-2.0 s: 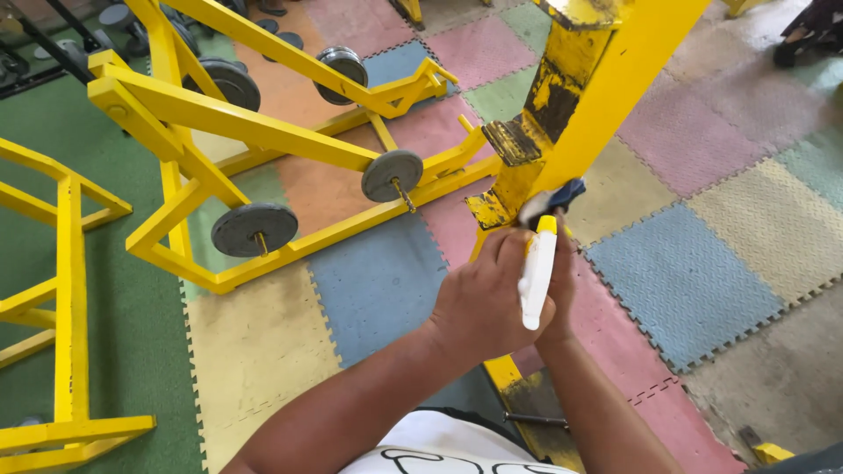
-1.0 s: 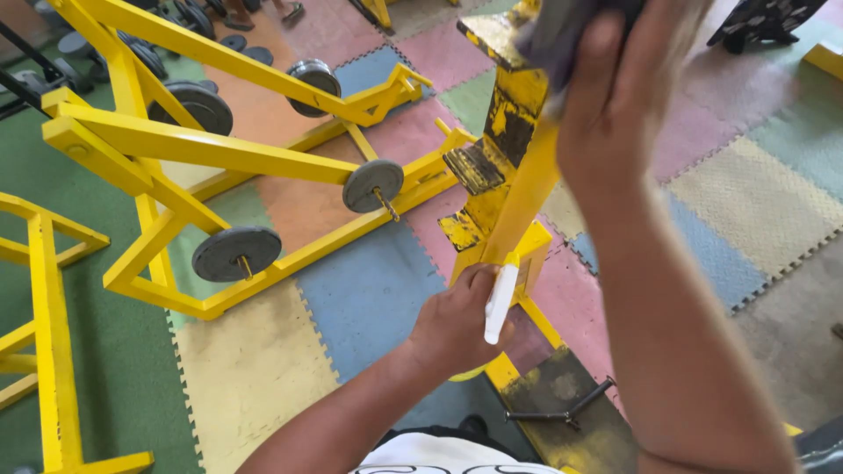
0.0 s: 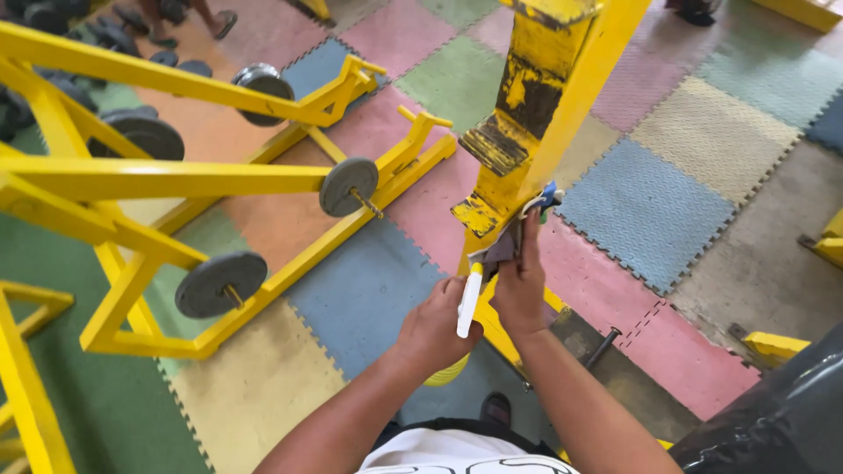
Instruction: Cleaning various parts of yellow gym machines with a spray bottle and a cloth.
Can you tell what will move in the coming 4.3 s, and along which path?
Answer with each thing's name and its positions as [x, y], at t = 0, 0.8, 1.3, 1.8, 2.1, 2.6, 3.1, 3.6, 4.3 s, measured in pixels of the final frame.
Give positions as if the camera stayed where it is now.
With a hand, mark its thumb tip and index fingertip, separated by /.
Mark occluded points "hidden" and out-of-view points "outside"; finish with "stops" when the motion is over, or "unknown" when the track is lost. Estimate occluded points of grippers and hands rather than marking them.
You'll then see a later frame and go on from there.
yellow spray bottle with white trigger head: [464, 316] [368, 316] [355, 321] [354, 307] [339, 297] [321, 274] [340, 280] [336, 278] [320, 279]
multicolored cleaning cloth: [519, 228] [482, 307] [463, 329] [461, 319] [440, 317] [398, 332] [380, 346] [390, 215] [407, 328]
left hand: [475, 329]/[468, 282] [374, 327]/[388, 286] [358, 335]/[386, 303] [362, 321]/[383, 302] [340, 311]/[367, 288] [320, 283]/[351, 263] [342, 290]/[360, 266] [336, 289]/[360, 258] [318, 289]/[349, 259]
right hand: [508, 251]/[536, 210] [475, 322]/[492, 303] [466, 343]/[472, 322] [460, 338]/[465, 322] [434, 332]/[449, 315] [388, 345]/[411, 332] [366, 355]/[399, 349] [378, 248]/[369, 214] [403, 336]/[425, 326]

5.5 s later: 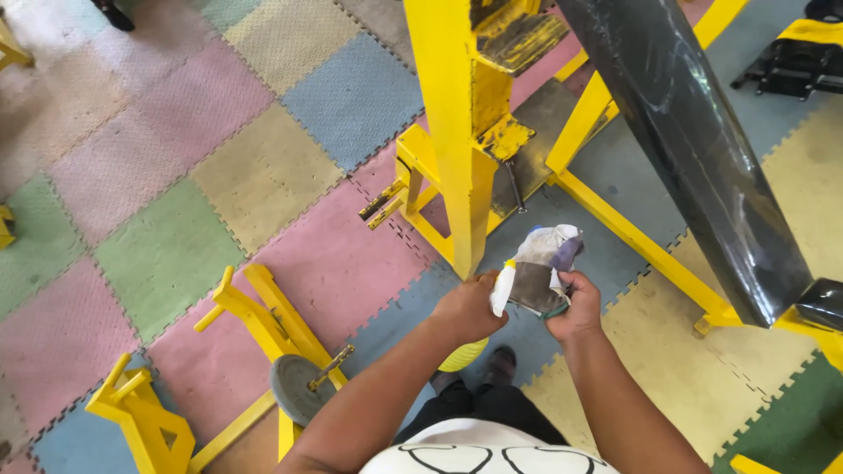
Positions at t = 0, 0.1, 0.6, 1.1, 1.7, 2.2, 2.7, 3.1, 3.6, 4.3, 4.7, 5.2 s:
yellow spray bottle with white trigger head: [487, 309] [487, 315] [477, 319] [453, 321] [433, 312] [436, 317] [422, 317] [403, 323] [394, 319] [387, 330] [403, 320] [410, 309]
multicolored cleaning cloth: [544, 270] [544, 275] [551, 265] [538, 274] [519, 226] [510, 271] [499, 243] [484, 260] [432, 183] [446, 246] [469, 322] [424, 351]
left hand: [504, 315]/[494, 269] [504, 320]/[496, 272] [493, 327]/[485, 278] [468, 330]/[465, 279] [447, 320]/[455, 278] [446, 325]/[454, 282] [434, 321]/[437, 279] [415, 326]/[413, 280] [407, 320]/[392, 278] [393, 336]/[383, 296] [403, 328]/[400, 290] [416, 319]/[406, 287]
right hand: [563, 274]/[551, 264] [564, 273]/[552, 262] [573, 272]/[561, 258] [553, 281]/[555, 255] [514, 234]/[544, 215] [515, 269]/[528, 261] [508, 240]/[512, 223] [482, 254]/[494, 241] [431, 229]/[421, 204] [455, 277]/[443, 254] [437, 346]/[433, 325] [437, 343]/[418, 336]

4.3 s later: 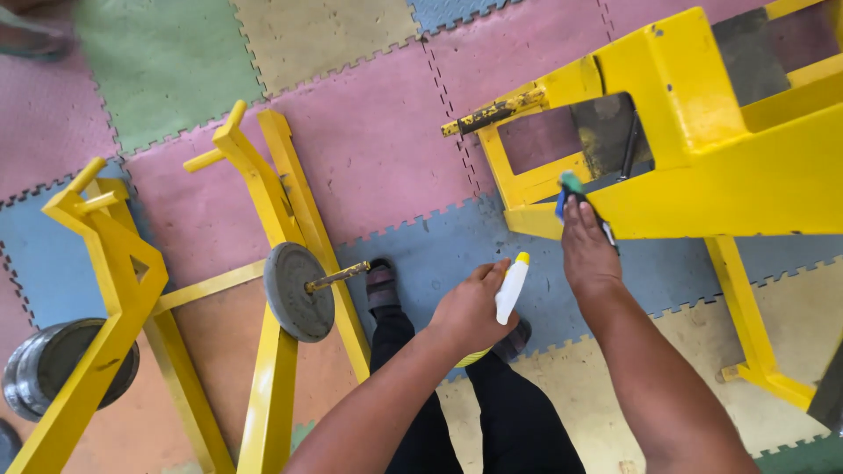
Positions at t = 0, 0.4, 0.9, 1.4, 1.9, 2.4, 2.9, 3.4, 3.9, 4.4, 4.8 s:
yellow spray bottle with white trigger head: [502, 303] [521, 294] [519, 274] [501, 281] [493, 277] [494, 281] [495, 299] [486, 298] [482, 290] [516, 282] [551, 272]
multicolored cleaning cloth: [580, 204] [560, 298] [518, 328] [622, 204] [549, 215] [553, 215] [577, 226] [522, 225] [539, 204] [599, 157] [719, 92]
left hand: [511, 315]/[503, 256] [521, 305]/[524, 252] [525, 290]/[518, 244] [510, 296]/[504, 254] [499, 287]/[495, 246] [498, 295]/[494, 251] [502, 312]/[497, 268] [492, 314]/[484, 265] [490, 303]/[483, 256] [527, 300]/[530, 235] [566, 293]/[562, 215]
right hand: [578, 248]/[569, 213] [511, 310]/[511, 285] [541, 326]/[513, 306] [595, 251]/[590, 203] [542, 247]/[537, 216] [552, 252]/[545, 220] [571, 260]/[562, 226] [520, 250]/[512, 226] [525, 227]/[528, 211] [606, 209]/[595, 176] [712, 175]/[695, 120]

